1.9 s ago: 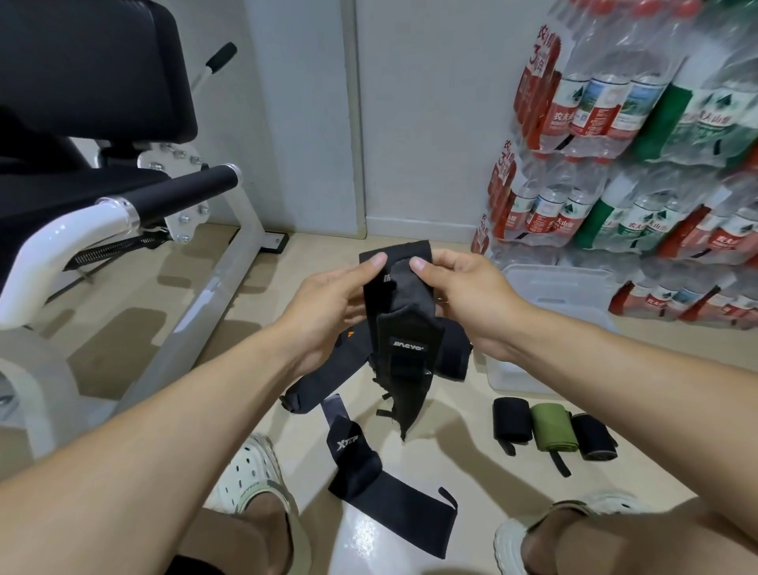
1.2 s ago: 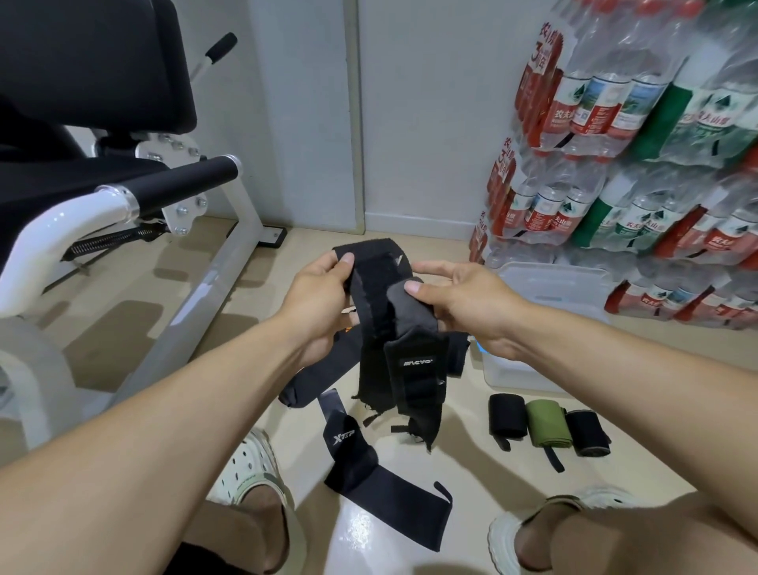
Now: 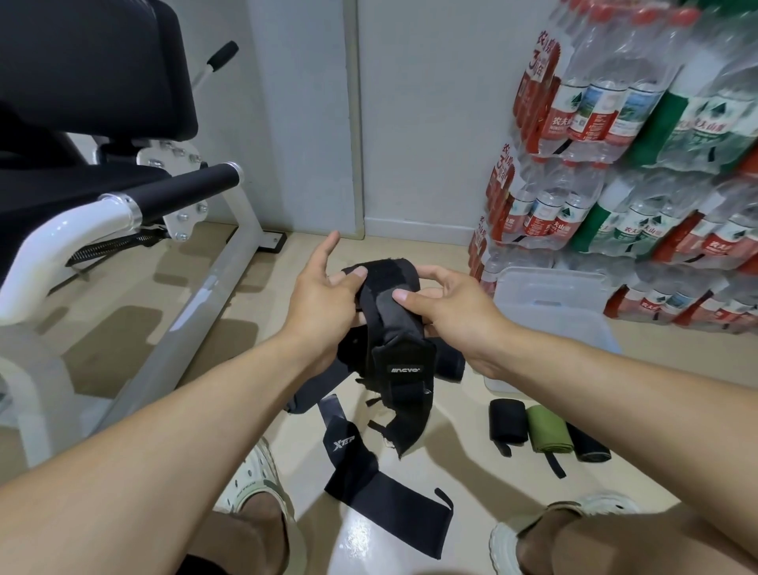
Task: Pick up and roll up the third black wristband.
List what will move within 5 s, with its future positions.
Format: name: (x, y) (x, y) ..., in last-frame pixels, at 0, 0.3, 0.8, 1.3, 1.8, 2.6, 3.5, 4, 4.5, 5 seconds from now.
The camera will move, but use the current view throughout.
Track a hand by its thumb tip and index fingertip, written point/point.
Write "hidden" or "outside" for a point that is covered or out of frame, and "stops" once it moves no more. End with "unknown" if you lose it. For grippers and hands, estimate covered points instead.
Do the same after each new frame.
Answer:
black wristband with white logo: (370, 311) (380, 296) (379, 292) (380, 288) (399, 318) (370, 309) (332, 364) (330, 328) (394, 373) (385, 365)
black wristband with white logo and grey tab: (403, 368) (404, 369) (401, 364) (399, 370) (390, 410) (397, 455) (399, 448) (400, 392) (434, 308) (426, 374)
left hand: (362, 271)/(336, 232) (389, 301)/(338, 237) (385, 297)/(327, 233) (382, 296)/(318, 234) (395, 308)/(335, 246) (362, 269)/(327, 264) (314, 317)/(281, 260) (319, 307)/(277, 254) (398, 316)/(362, 266) (403, 317)/(359, 227)
right hand: (394, 293)/(398, 273) (395, 293)/(400, 277) (395, 290)/(403, 242) (393, 296)/(422, 238) (404, 282)/(424, 252) (376, 344)/(380, 329) (383, 471)/(402, 477) (402, 357)/(408, 362) (440, 265)/(444, 278) (429, 250)/(410, 294)

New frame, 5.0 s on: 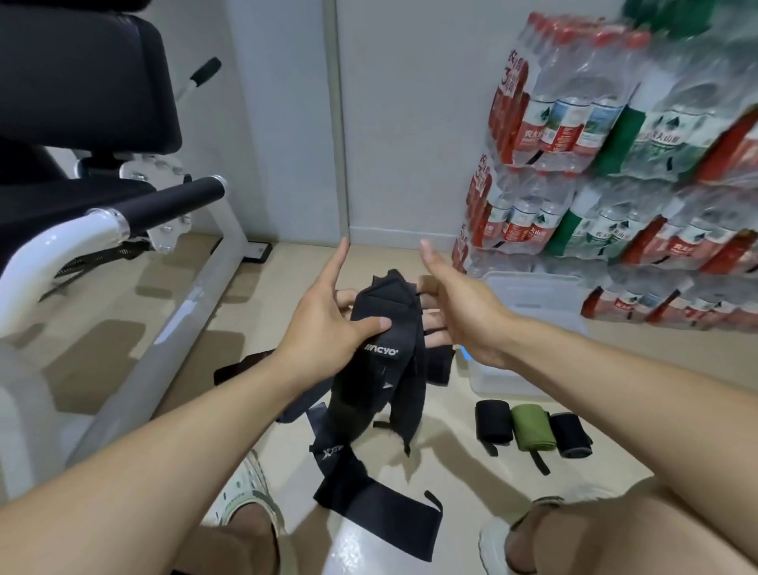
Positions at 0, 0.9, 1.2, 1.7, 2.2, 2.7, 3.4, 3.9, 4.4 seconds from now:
black wristband with white logo: (371, 368) (389, 370) (375, 360) (369, 366) (380, 358) (357, 308) (351, 308) (350, 305) (355, 288)
black wristband with white logo and grey tab: (409, 373) (355, 393) (390, 292) (386, 292) (386, 285) (402, 357) (394, 386) (396, 381) (384, 382)
left hand: (386, 320)/(343, 235) (373, 288)/(345, 269) (367, 317)/(320, 260) (356, 316)/(320, 249) (368, 314)/(322, 246) (329, 277)/(308, 246) (319, 267)/(290, 241) (339, 293)/(283, 238) (368, 305)/(303, 240)
right hand: (410, 256)/(393, 299) (397, 298)/(404, 293) (381, 281)/(382, 301) (375, 326)/(395, 324) (390, 306)/(397, 309) (384, 283)/(396, 285) (384, 315)/(383, 305) (385, 310)/(383, 276) (379, 308)/(383, 278)

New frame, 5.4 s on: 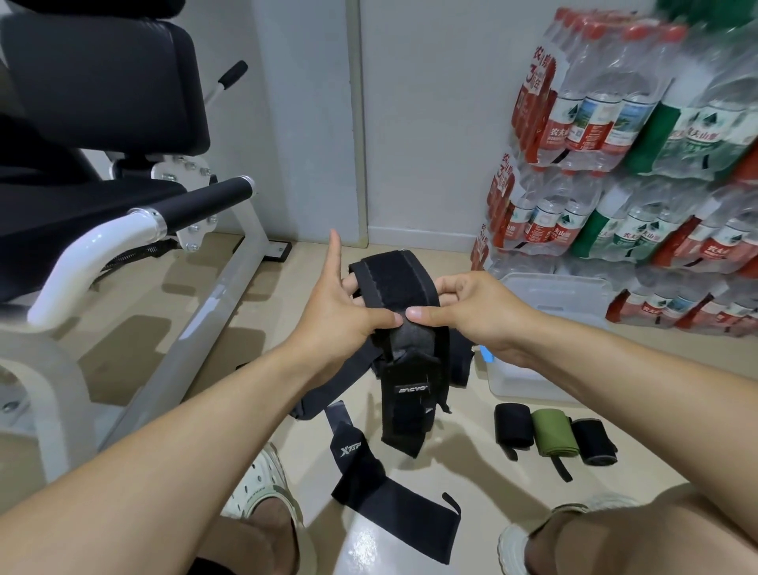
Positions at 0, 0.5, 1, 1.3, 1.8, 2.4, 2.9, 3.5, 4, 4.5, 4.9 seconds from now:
black wristband with white logo: (393, 290) (371, 334) (383, 340) (399, 350) (398, 326) (404, 344) (401, 349) (402, 352) (414, 352) stops
black wristband with white logo and grey tab: (410, 385) (400, 480) (369, 456) (390, 473) (398, 459) (403, 474) (403, 469) (402, 477) (417, 476) (411, 469) (415, 456)
left hand: (399, 320)/(330, 235) (341, 263)/(282, 238) (387, 317)/(363, 245) (393, 333)/(386, 255) (404, 303)/(406, 302) (405, 301)/(410, 301) (394, 306)/(399, 285) (404, 316)/(403, 285) (404, 292)/(413, 293) (406, 312)/(407, 292) (402, 298)/(402, 294)
right hand: (408, 315)/(407, 305) (401, 422)/(414, 410) (404, 287)/(408, 274) (406, 339)/(408, 331) (412, 300)/(418, 283) (411, 303)/(419, 287) (416, 305)/(412, 300) (409, 330)/(403, 296) (418, 306)/(412, 282) (413, 317)/(414, 291) (409, 317)/(412, 293)

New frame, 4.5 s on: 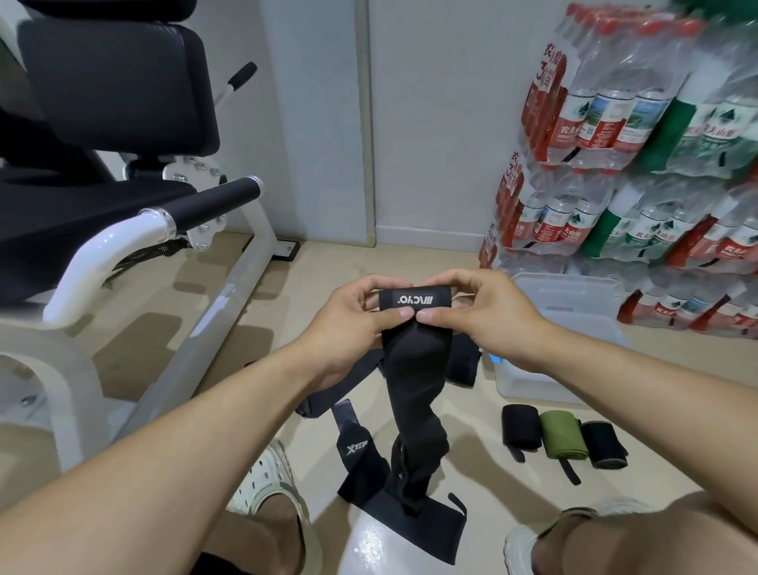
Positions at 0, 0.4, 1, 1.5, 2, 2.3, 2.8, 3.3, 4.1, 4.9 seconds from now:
black wristband with white logo: (416, 350) (416, 349) (416, 340) (418, 340) (407, 332) (412, 325) (406, 323) (422, 328) (411, 328) (421, 309)
black wristband with white logo and grey tab: (415, 468) (418, 455) (422, 453) (418, 444) (403, 433) (419, 425) (414, 422) (417, 433) (408, 420) (428, 404)
left hand: (410, 312)/(412, 292) (407, 297)/(407, 293) (410, 313)/(401, 290) (407, 284)/(408, 300) (402, 312)/(392, 283) (400, 291)/(415, 297) (392, 280)/(360, 261) (404, 280)/(415, 281) (406, 305)/(408, 289) (416, 289)/(420, 294)
right hand: (417, 317)/(419, 291) (414, 316)/(417, 292) (417, 315)/(416, 289) (415, 313)/(422, 287) (413, 298)/(412, 278) (417, 301)/(429, 259) (407, 296)/(427, 261) (431, 312)/(424, 280) (418, 302)/(413, 279) (423, 316)/(425, 275)

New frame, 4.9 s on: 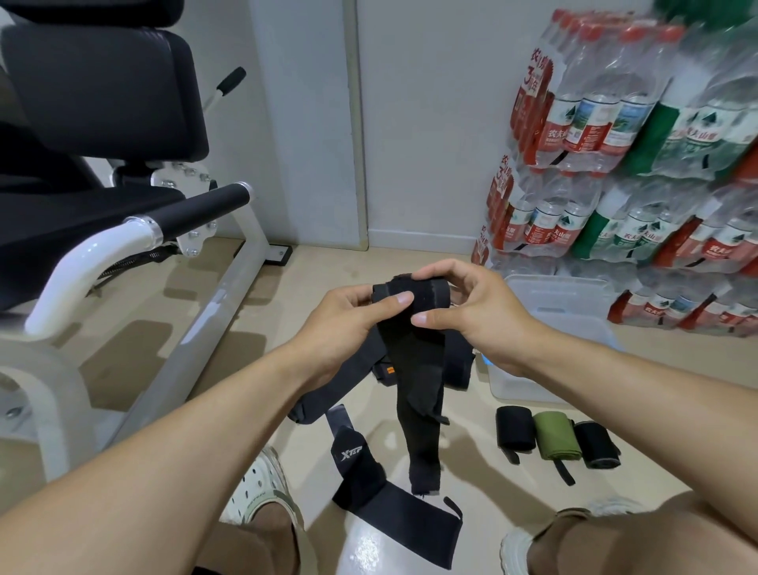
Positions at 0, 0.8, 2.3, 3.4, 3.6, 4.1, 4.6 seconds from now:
black wristband with white logo and grey tab: (420, 409) (405, 413) (403, 384) (386, 384) (399, 374) (408, 384) (401, 364)
left hand: (407, 295)/(412, 299) (393, 276)/(415, 297) (403, 322)/(412, 291) (396, 306)/(403, 284) (401, 312)/(402, 282) (398, 300)/(404, 295) (400, 309)/(403, 281)
right hand: (415, 321)/(416, 280) (409, 320)/(405, 283) (412, 315)/(409, 274) (418, 298)/(407, 286) (421, 313)/(413, 288) (419, 328)/(418, 279) (407, 328)/(408, 281)

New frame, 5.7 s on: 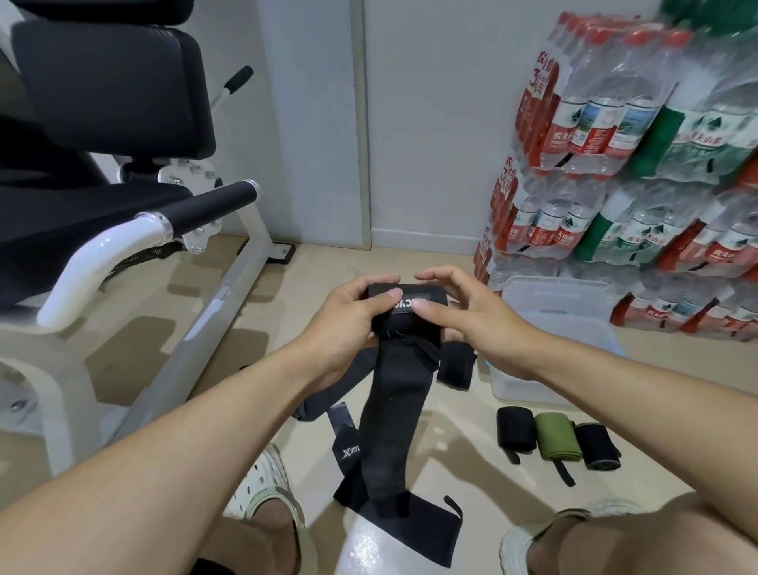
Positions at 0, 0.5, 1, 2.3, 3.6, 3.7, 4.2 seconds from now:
black wristband with white logo and grey tab: (400, 362) (416, 355) (415, 354) (404, 330) (418, 356) (418, 343) (403, 338)
left hand: (397, 292)/(402, 280) (405, 287)/(385, 283) (393, 297)/(410, 295) (395, 302)/(405, 282) (414, 268)/(403, 310) (407, 270)/(416, 310) (402, 282)/(395, 290)
right hand: (414, 306)/(413, 282) (410, 300)/(409, 269) (416, 337)/(409, 291) (414, 295)/(405, 290) (394, 366)/(401, 295) (395, 360)/(403, 291) (383, 332)/(402, 283)

